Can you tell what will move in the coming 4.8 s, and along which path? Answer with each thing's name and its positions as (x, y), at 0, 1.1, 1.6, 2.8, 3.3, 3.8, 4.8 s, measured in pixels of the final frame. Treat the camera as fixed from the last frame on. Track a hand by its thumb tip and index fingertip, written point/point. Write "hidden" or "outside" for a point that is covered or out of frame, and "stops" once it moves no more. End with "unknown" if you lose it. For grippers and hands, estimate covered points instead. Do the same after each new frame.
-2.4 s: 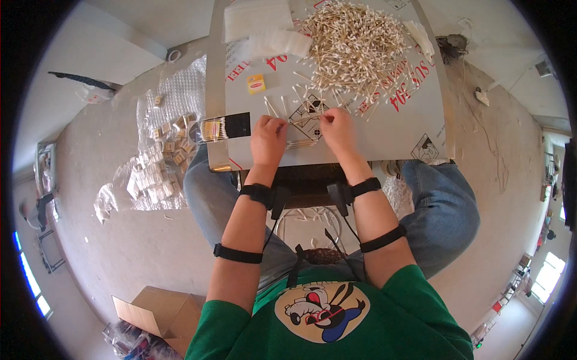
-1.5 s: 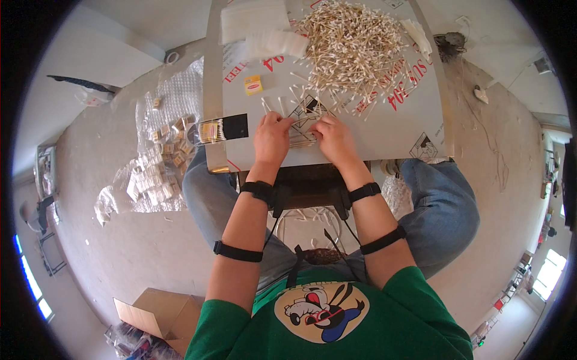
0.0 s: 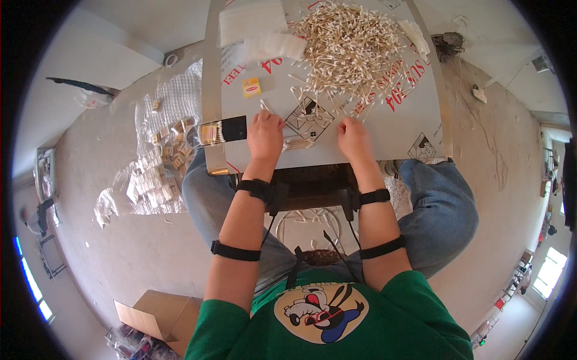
left hand: (281, 124)/(277, 123) (273, 135)/(270, 133) (262, 136)/(259, 134) (281, 128)/(279, 127) (269, 112)/(259, 113) (281, 118)/(279, 116) (298, 143)/(294, 119)
right hand: (338, 127)/(342, 127) (317, 127)/(315, 124) (314, 122)/(311, 120) (316, 151)/(318, 149) (316, 154)/(317, 153) (322, 144)/(323, 143) (321, 138)/(319, 133)

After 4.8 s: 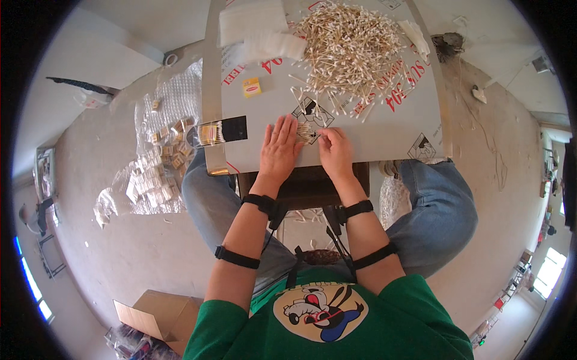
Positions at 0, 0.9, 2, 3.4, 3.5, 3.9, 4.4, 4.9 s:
left hand: (298, 142)/(294, 119) (264, 120)/(269, 106) (258, 124)/(264, 109) (294, 141)/(290, 119) (294, 141)/(290, 119) unknown
right hand: (321, 138)/(319, 133) (306, 119)/(300, 114) (331, 117)/(318, 115) (314, 135)/(313, 140) (314, 134)/(313, 140) (315, 133)/(313, 137) (313, 131)/(312, 134) (316, 128)/(316, 128)

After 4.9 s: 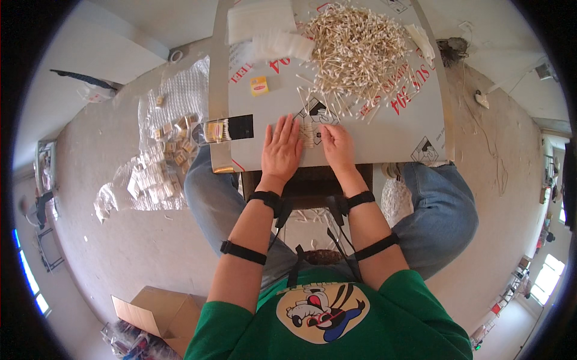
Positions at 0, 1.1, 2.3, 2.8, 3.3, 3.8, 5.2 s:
small bunch of cotton swabs: (299, 136) (299, 135) (297, 134) (294, 132) (252, 130) (235, 129) (222, 130)
left hand: (300, 141)/(296, 119) (300, 142)/(297, 121) (297, 140)/(292, 120) (291, 141)/(289, 121) (220, 128)/(213, 114) (222, 130)/(217, 116) (182, 131)/(200, 112)
right hand: (321, 129)/(321, 128) (309, 123)/(309, 122) (300, 147)/(301, 123) (299, 147)/(301, 122) (258, 141)/(258, 116) (245, 138)/(244, 114) (235, 118)/(240, 101)

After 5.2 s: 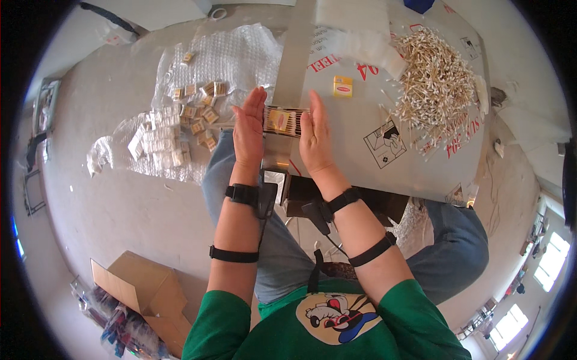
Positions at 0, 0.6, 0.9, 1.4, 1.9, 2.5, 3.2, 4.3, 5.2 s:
left hand: (231, 107)/(256, 89) (230, 108)/(261, 91) (226, 109)/(255, 90) (229, 108)/(255, 88) (228, 109)/(256, 91) (228, 109)/(256, 92) (221, 114)/(247, 97) (218, 119)/(246, 106) (277, 122)/(267, 99)
right hand: (306, 113)/(313, 93) (293, 111)/(297, 95) (303, 112)/(303, 95) (312, 144)/(301, 136) (301, 154)/(296, 136) (294, 161)/(293, 136) (299, 156)/(296, 136) (294, 156)/(292, 133) (303, 155)/(292, 139)

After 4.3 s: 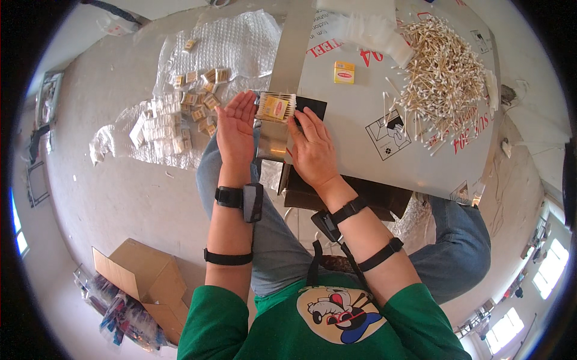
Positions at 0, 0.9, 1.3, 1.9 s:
left hand: (214, 106)/(244, 92) (276, 108)/(265, 85) (274, 110)/(262, 85) (269, 109)/(258, 85)

